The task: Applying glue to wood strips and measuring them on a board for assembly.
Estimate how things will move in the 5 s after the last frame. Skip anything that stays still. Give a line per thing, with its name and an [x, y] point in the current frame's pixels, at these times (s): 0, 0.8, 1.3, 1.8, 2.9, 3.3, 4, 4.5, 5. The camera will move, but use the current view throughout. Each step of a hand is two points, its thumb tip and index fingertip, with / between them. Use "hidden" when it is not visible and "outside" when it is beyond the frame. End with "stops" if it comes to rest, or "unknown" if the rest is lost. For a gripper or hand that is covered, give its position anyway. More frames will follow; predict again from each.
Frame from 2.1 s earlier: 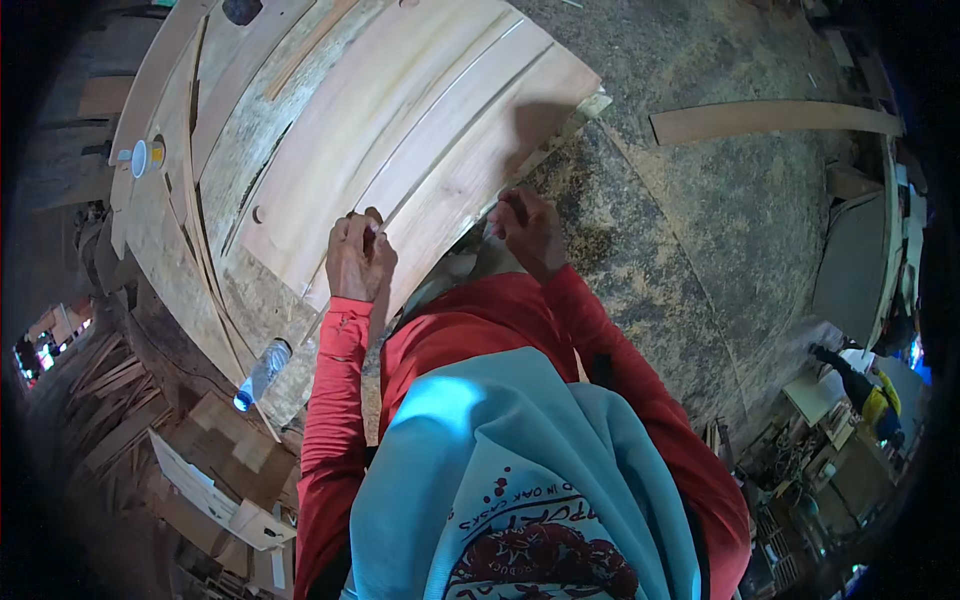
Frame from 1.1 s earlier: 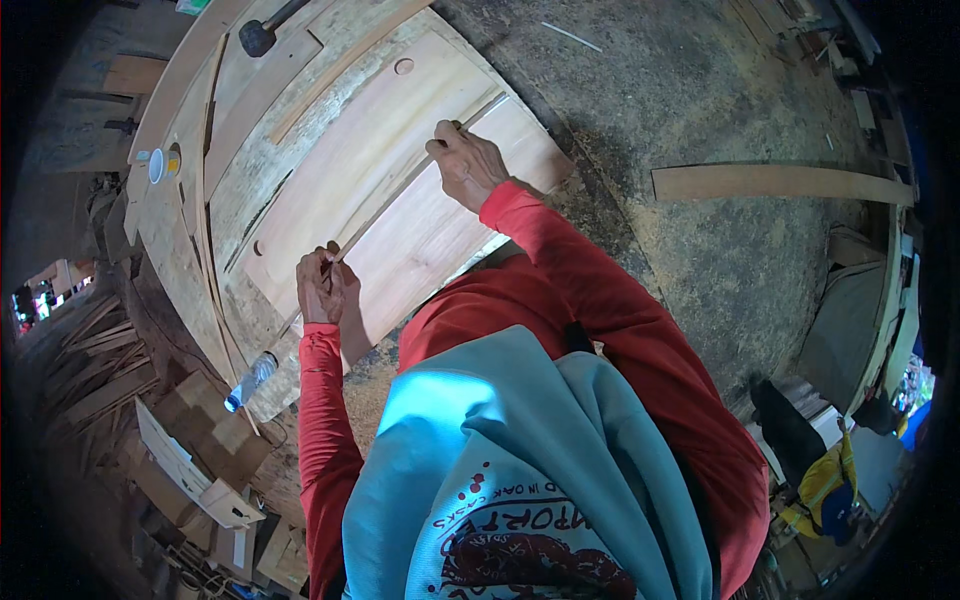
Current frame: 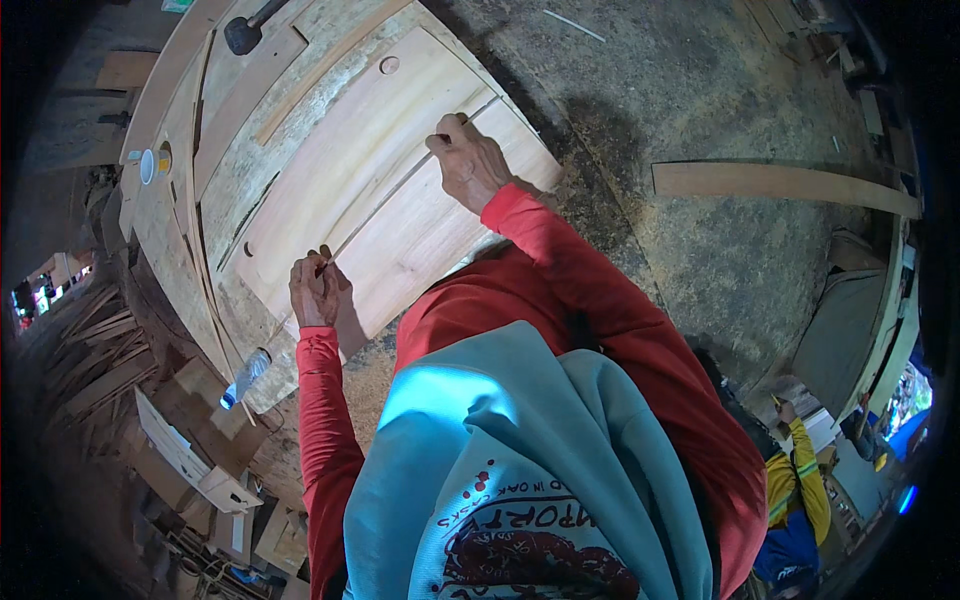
left hand: [328, 267]/[322, 264] [329, 269]/[323, 260] [327, 268]/[318, 259] [327, 268]/[320, 262] [318, 271]/[317, 260] [309, 274]/[309, 262] [320, 270]/[319, 259] [342, 260]/[330, 245] [377, 213]/[373, 209]

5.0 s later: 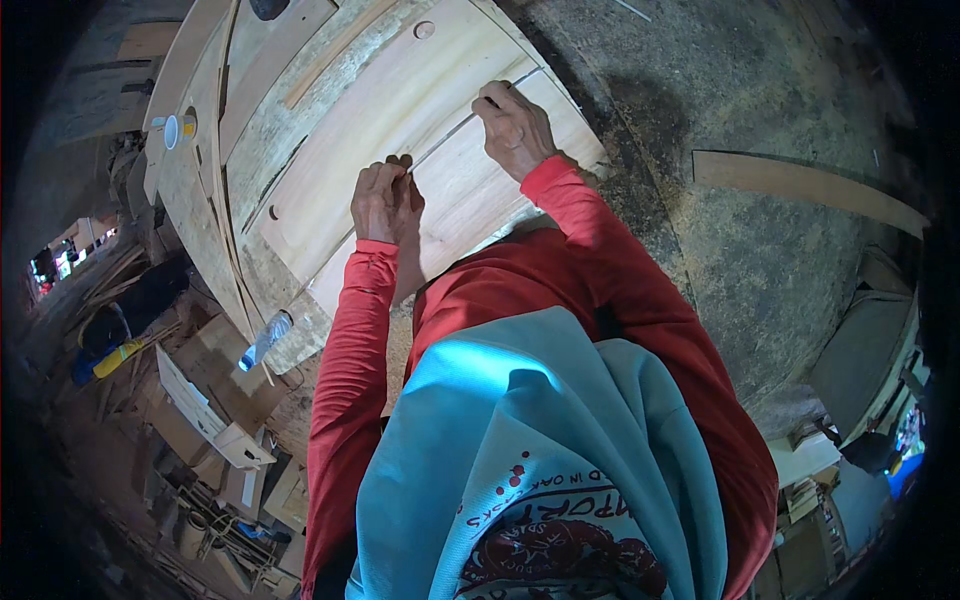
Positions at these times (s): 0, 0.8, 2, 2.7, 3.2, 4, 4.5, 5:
thin wood strip: [413, 168] [413, 167] [415, 168] [404, 183] [418, 164] [435, 151] stops
left hand: [407, 180]/[403, 176] [402, 182]/[399, 175] [406, 180]/[403, 172] [418, 199]/[401, 149] [447, 178]/[425, 123] [479, 108]/[483, 102] [468, 97]/[462, 94] [481, 107]/[475, 102]
right hand: [493, 117]/[483, 113] [489, 117]/[485, 116] [530, 95]/[565, 69] [514, 114]/[527, 52] [510, 120]/[492, 55] stops

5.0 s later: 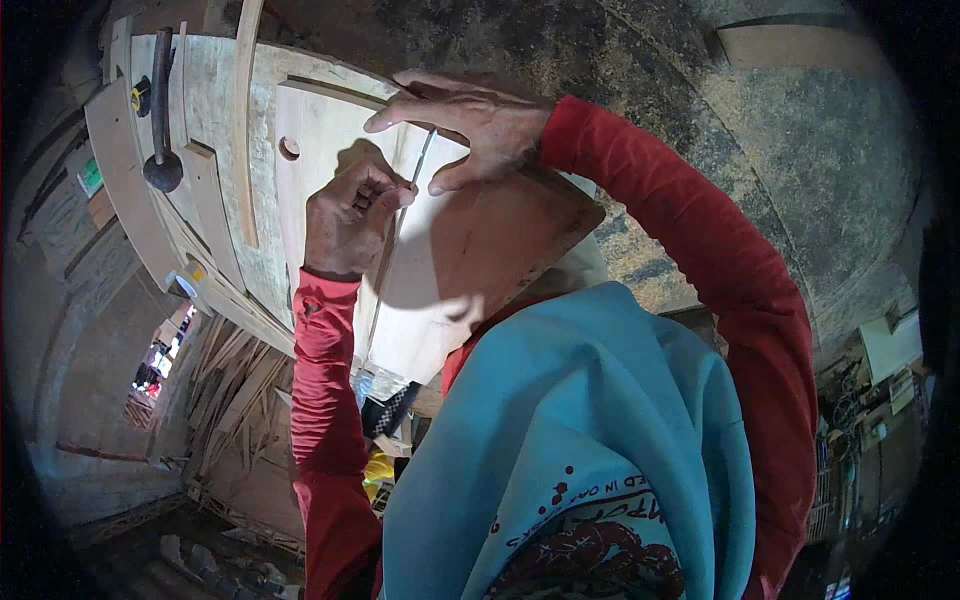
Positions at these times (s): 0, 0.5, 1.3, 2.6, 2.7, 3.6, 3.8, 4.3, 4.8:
thin wood strip: [390, 247] [390, 250] [389, 239] [390, 238] [389, 240] [386, 272] [386, 272] [399, 237] [413, 231]
left hand: [404, 193]/[394, 191] [399, 191]/[390, 192] [405, 197]/[388, 192] [399, 214]/[390, 196] [397, 218]/[388, 197] [417, 350]/[409, 341] [429, 335]/[414, 323] [387, 288]/[363, 265] [413, 376]/[426, 381]
right hand: [440, 185]/[371, 133] [433, 206]/[374, 128] [438, 179]/[372, 130] [438, 168]/[373, 122] [438, 166]/[371, 124] [449, 157]/[385, 103] [450, 158]/[387, 101] unknown

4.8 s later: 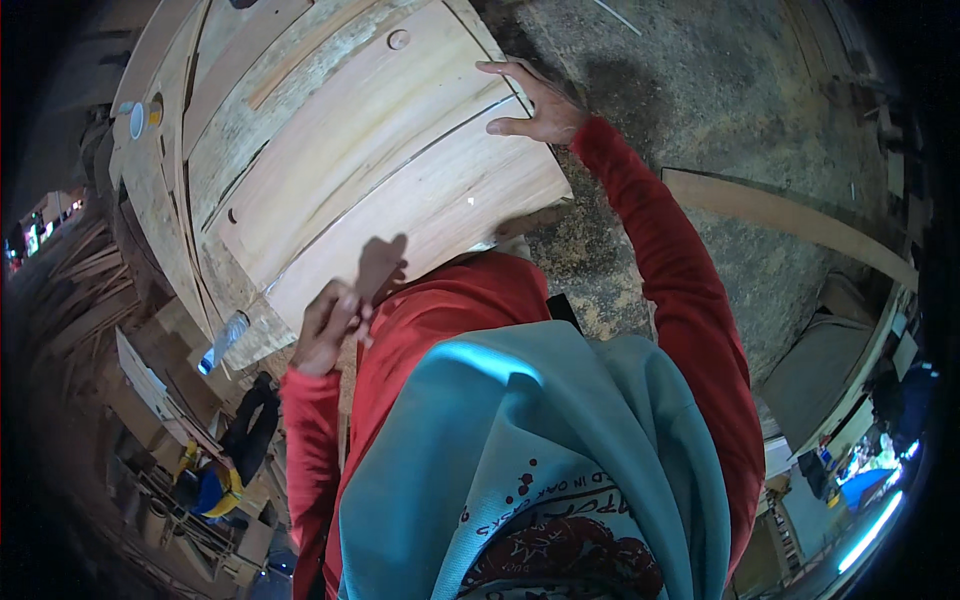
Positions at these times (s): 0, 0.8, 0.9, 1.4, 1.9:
left hand: [349, 294]/[355, 307] [323, 412]/[353, 418] [330, 404]/[359, 411] [306, 358]/[302, 357] [265, 304]/[251, 292]
right hand: [493, 129]/[483, 70] [508, 122]/[494, 69] [509, 120]/[496, 68] [516, 111]/[500, 61] [313, 268]/[280, 249]

